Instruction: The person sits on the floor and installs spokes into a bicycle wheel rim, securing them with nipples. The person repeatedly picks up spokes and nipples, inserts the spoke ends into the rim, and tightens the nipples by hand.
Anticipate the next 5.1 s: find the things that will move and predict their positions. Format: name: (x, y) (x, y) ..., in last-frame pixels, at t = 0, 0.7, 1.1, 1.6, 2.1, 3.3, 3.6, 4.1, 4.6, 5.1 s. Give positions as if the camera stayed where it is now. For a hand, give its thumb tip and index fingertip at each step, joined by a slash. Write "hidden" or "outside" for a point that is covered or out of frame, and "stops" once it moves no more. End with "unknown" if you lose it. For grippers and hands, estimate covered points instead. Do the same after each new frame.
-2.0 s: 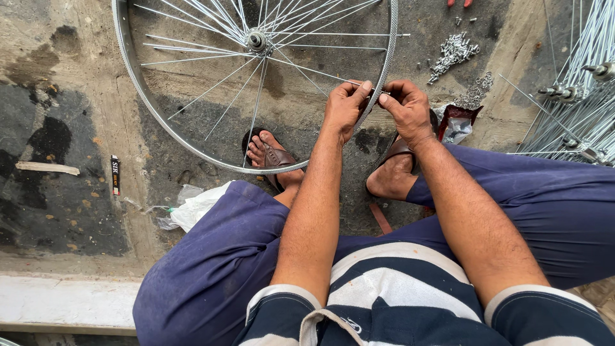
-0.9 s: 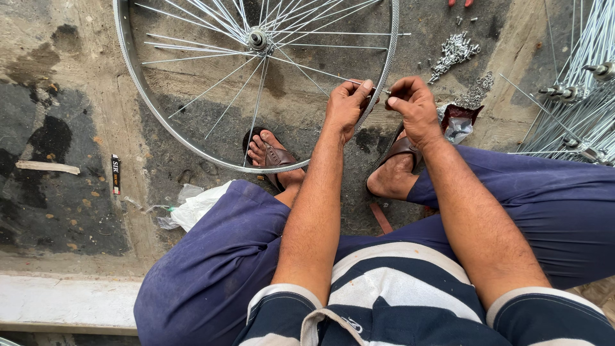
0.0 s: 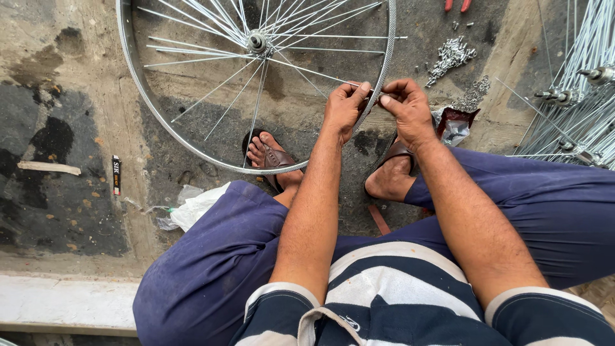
silver spoked bicycle wheel: (256, 42) (257, 42) (257, 43) (256, 35) (241, 30) (255, 16) (257, 19) (260, 20) (258, 17) (257, 14)
left hand: (366, 85)/(368, 89) (367, 84)/(370, 90) (367, 84)/(369, 89) (366, 81)/(366, 87) (351, 63)/(347, 68) (372, 59)/(373, 51) (373, 58)/(376, 52) (378, 61)/(381, 54) stops
right hand: (386, 96)/(387, 92) (389, 96)/(390, 90) (379, 103)/(382, 85) (381, 93)/(379, 86) (365, 66)/(367, 65) (380, 58)/(381, 51) (398, 55)/(397, 53) (391, 62)/(383, 56) (389, 63)/(387, 59) (385, 59)/(384, 58)

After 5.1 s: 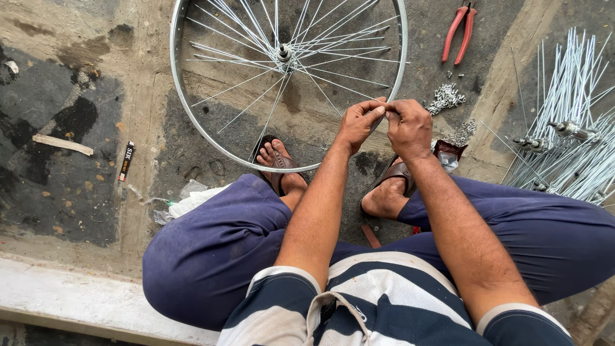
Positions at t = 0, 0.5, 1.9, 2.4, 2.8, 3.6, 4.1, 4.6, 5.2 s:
left hand: (382, 109)/(387, 108) (374, 105)/(368, 103) (373, 93)/(363, 96) (375, 97)/(375, 100) (376, 98)/(377, 101) (374, 97)/(375, 100) (379, 99)/(377, 103) (385, 101)/(382, 103) (381, 103)/(376, 111)
right hand: (389, 108)/(388, 107) (436, 52)/(431, 51) (412, 81)/(415, 74) (402, 113)/(403, 107) (400, 111)/(410, 103) (401, 97)/(395, 110) (406, 89)/(403, 108) (450, 46)/(448, 42) (444, 50)/(438, 47)

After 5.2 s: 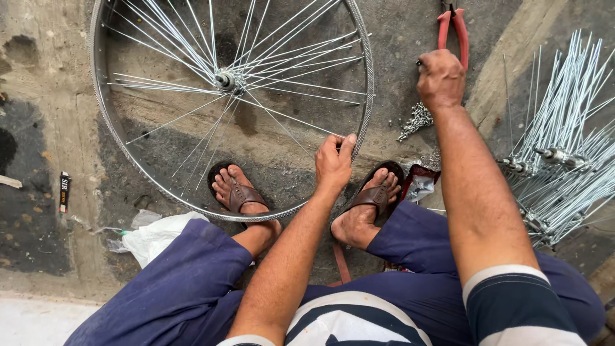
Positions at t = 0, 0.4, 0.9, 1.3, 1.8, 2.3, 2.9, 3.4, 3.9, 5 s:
silver spoked bicycle wheel: (228, 82) (230, 77) (228, 81) (230, 78) (227, 77) (230, 76) (239, 73) (252, 69) (255, 62) (267, 85)
small silver spoke nipple: hidden hidden hidden hidden hidden hidden (393, 118) (396, 136) (374, 155) (372, 150)
left hand: (353, 136)/(349, 141) (356, 137)/(353, 138) (354, 138)/(349, 139) (354, 136)/(348, 141) (353, 140)/(351, 139) (353, 134)/(347, 140) (356, 132)/(350, 135) (354, 144)/(351, 136) (348, 132)/(339, 124) (361, 130)/(360, 131)
right hand: (427, 65)/(421, 61) (430, 64)/(427, 65) (427, 65)/(422, 69) (433, 68)/(430, 64) (429, 68)/(426, 63) (409, 119)/(405, 113) (397, 113)/(398, 112) (403, 136)/(403, 127) (377, 153)/(375, 147) (375, 153)/(376, 147)

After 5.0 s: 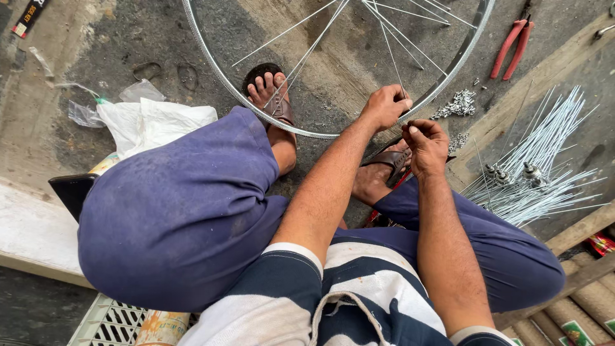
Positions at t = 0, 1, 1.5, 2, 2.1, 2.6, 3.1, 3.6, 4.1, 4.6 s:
silver spoked bicycle wheel: (341, 10) outside outside outside outside outside outside (336, 1) (338, 1) outside
small silver spoke nipple: (410, 125) (420, 116) (421, 115) (423, 112) (421, 113) (422, 110) (423, 111) (422, 112) (418, 109) hidden
left hand: (410, 102)/(404, 103) (415, 91)/(412, 95) (416, 91)/(412, 94) (416, 90)/(413, 93) (417, 89)/(414, 92) (417, 88)/(414, 92) (418, 89)/(413, 94) (416, 88)/(411, 94) (414, 87)/(410, 92) (413, 77)/(406, 84)
right hand: (412, 128)/(416, 123) (424, 121)/(438, 113) (424, 120)/(436, 113) (428, 114)/(427, 111) (428, 112)/(421, 115) (434, 107)/(419, 117) (434, 107)/(421, 118) (430, 110)/(416, 120) (430, 108)/(415, 118) (416, 105)/(412, 101)

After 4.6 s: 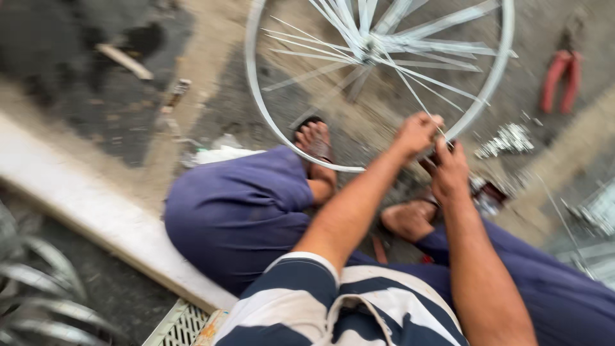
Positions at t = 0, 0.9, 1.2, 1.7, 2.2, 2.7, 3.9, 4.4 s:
silver spoked bicycle wheel: (373, 50) (371, 48) (371, 48) (364, 53) (369, 63) (365, 62) (374, 59) (374, 57)
left hand: (441, 117)/(437, 125) (343, 47)/(351, 46) (341, 47)/(346, 41) (292, 59)/(272, 73) (404, 141)/(396, 146) (416, 157)/(410, 157) (423, 156)/(417, 155) (425, 160)/(419, 155)
right hand: (444, 141)/(442, 139) (429, 143)/(450, 133) (428, 142)/(446, 133) (430, 141)/(446, 135) (435, 146)/(446, 133) (487, 149)/(495, 145) (496, 181)/(499, 179) (500, 193)/(503, 189)

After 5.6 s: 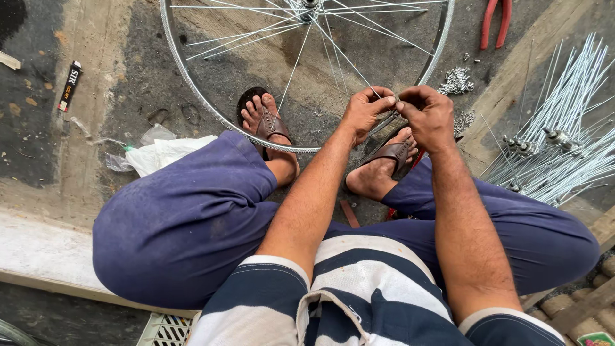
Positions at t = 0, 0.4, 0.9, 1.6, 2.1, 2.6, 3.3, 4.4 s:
silver spoked bicycle wheel: (307, 8) (307, 12) (308, 34) (304, 36) (307, 36) (300, 31) (303, 18) (304, 17)
left hand: (392, 99)/(392, 95) (390, 102)/(395, 97) (395, 94)/(394, 95) (395, 92)/(395, 95) (400, 91)/(397, 100) (396, 89)/(396, 98) (401, 95)/(399, 104) (402, 94)/(402, 104)
right hand: (400, 103)/(401, 97) (399, 101)/(400, 97) (417, 119)/(420, 110) (411, 115)/(415, 108) (411, 113)/(415, 107) (414, 116)/(427, 102) (414, 115)/(426, 101) (421, 104)/(411, 116)

